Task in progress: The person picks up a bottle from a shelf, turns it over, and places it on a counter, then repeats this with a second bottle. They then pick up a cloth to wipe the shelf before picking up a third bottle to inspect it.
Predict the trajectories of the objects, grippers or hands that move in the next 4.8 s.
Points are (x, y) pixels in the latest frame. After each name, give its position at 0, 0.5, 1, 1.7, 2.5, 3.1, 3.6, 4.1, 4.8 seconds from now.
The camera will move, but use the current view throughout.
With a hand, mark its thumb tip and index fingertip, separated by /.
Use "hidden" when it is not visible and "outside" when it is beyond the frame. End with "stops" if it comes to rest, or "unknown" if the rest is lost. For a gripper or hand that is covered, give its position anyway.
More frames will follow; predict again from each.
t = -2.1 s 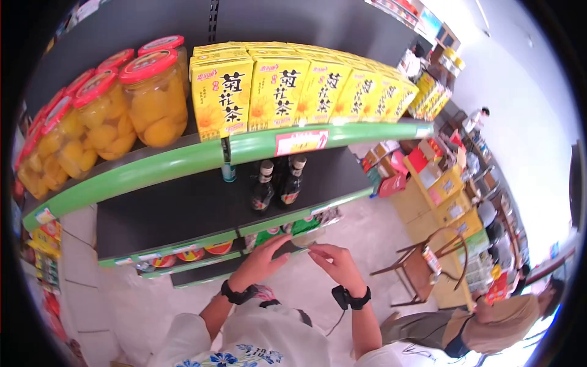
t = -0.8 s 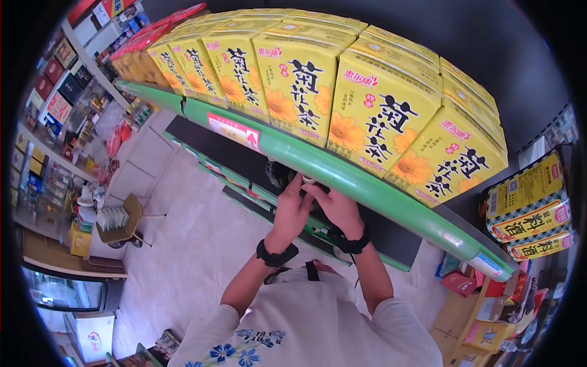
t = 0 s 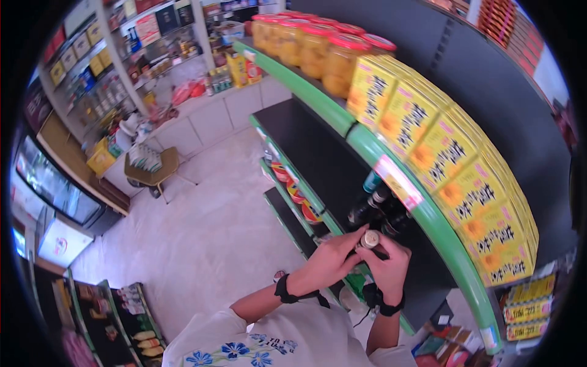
dark glass bottle with cream cap: (366, 250) (271, 220) (208, 187) (196, 119) (173, 92) (184, 82) (189, 85) (197, 85) (200, 84)
left hand: (360, 256)/(364, 224) (270, 228)/(266, 203) (209, 195)/(205, 180) (199, 121)/(196, 116) (173, 94)/(174, 89) (185, 83)/(185, 80) (191, 86)/(191, 84) (193, 87)/(194, 86) (197, 86)/(197, 85)
right hand: (360, 249)/(368, 233) (260, 222)/(263, 205) (197, 184)/(197, 171) (191, 112)/(191, 106) (169, 88)/(171, 84) (182, 77)/(183, 76) (189, 80)/(189, 80) stops

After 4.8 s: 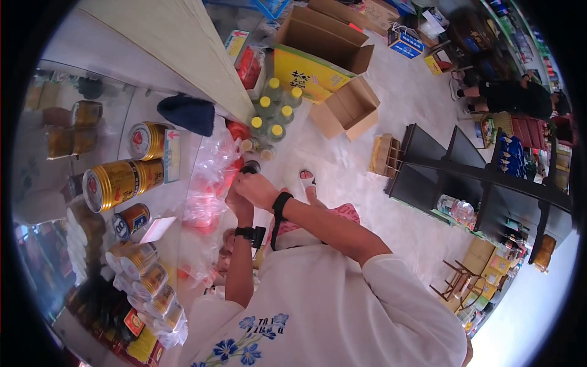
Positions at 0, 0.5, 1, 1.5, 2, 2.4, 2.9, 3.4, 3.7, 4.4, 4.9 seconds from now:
left hand: (247, 182)/(240, 177) (246, 180)/(240, 175) (247, 180)/(245, 181) (247, 179)/(245, 179) (252, 170)/(247, 167) (252, 172)/(244, 168) (278, 205)/(278, 201) (338, 220)/(337, 218) (380, 226)/(377, 224) (446, 254)/(444, 252) (490, 260)/(490, 258)
right hand: (243, 192)/(243, 190) (243, 189)/(240, 185) (245, 187)/(242, 183) (243, 181)/(242, 177) (258, 192)/(258, 187) (341, 187)/(339, 178) (360, 237)/(360, 237) (376, 267)/(372, 266) (381, 272)/(376, 271) (425, 282)/(424, 281) (465, 279)/(465, 278)

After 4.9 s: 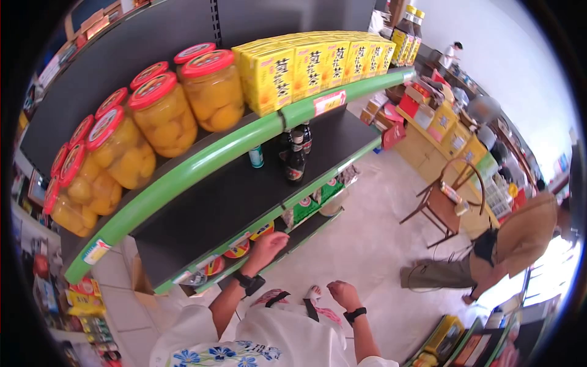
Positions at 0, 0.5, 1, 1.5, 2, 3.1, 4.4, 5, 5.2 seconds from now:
dark glass bottle with cream cap: (305, 139) (305, 139) (314, 130) (323, 121) (332, 112) (361, 232) outside outside outside
left hand: (285, 243)/(287, 239) (302, 195)/(292, 181) (330, 152)/(314, 135) (317, 130)/(300, 124) (340, 124)/(328, 118) (367, 241)/(350, 245) outside outside outside
right hand: (331, 289)/(329, 288) (332, 216)/(329, 213) (323, 134)/(318, 129) (310, 120)/(305, 114) (329, 118)/(322, 111) (359, 244)/(349, 236) outside outside outside

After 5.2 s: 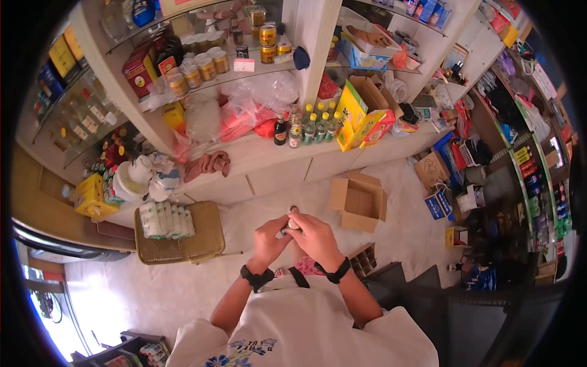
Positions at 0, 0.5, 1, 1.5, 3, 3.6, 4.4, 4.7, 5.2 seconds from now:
dark glass bottle with cream cap: (292, 226) (290, 126) (292, 114) (293, 117) (300, 117) (288, 128) (285, 142) hidden hidden
left hand: (293, 233)/(291, 216) (283, 156)/(283, 144) (280, 142)/(279, 134) (279, 139)/(280, 134) (283, 139)/(279, 132) (277, 146)/(277, 135) (290, 247)/(286, 248) (306, 294)/(305, 292) (342, 342)/(340, 339)
right hand: (290, 231)/(292, 215) (284, 148)/(284, 141) (285, 130)/(285, 124) (282, 133)/(282, 128) (288, 141)/(298, 132) (279, 227)/(286, 235) (254, 309)/(251, 310) (260, 329)/(255, 324) outside

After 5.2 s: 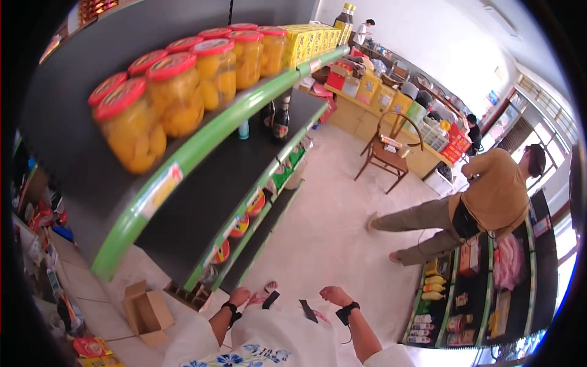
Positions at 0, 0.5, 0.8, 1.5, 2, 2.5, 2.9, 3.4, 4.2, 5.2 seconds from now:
dark glass bottle with cream cap: (281, 120) (281, 120) (281, 120) (282, 121) (283, 125) (287, 120) (298, 118) (314, 138) (336, 252) outside
left hand: (251, 293)/(250, 293) (290, 227)/(289, 226) (298, 161)/(295, 154) (291, 120)/(274, 111) (294, 122)/(277, 116) (299, 118)/(282, 112) (312, 117)/(292, 114) (328, 137)/(307, 136) (348, 238)/(333, 260) (243, 359)/outside
right hand: (321, 292)/(320, 293) (308, 207)/(305, 205) (316, 144)/(312, 140) (288, 105)/(283, 98) (286, 108)/(280, 102) (293, 101)/(285, 98) (306, 102)/(297, 95) (326, 119)/(313, 115) (355, 245)/(348, 257) outside

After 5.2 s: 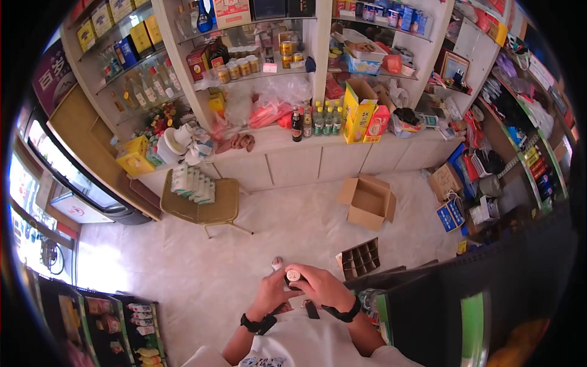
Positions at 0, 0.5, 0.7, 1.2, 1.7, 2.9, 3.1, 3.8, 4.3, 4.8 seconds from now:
dark glass bottle with cream cap: (293, 279) (270, 184) (267, 164) (271, 127) (281, 122) (283, 121) (284, 121) (285, 126) (283, 125) hidden
left hand: (301, 293)/(293, 271) (270, 183)/(272, 166) (267, 162)/(269, 146) (276, 127)/(276, 121) (277, 121)/(279, 116) (278, 120)/(280, 117) (274, 122)/(276, 122) (278, 121)/(279, 118) (275, 139)/(272, 142) (310, 181)/(306, 180)
right hand: (294, 283)/(291, 269) (267, 173)/(265, 162) (263, 150)/(262, 138) (274, 110)/(275, 104) (276, 116)/(278, 111) (276, 112)/(279, 109) (278, 108)/(279, 107) (275, 112)/(276, 113) (314, 140)/(316, 140) (257, 241)/(255, 245)

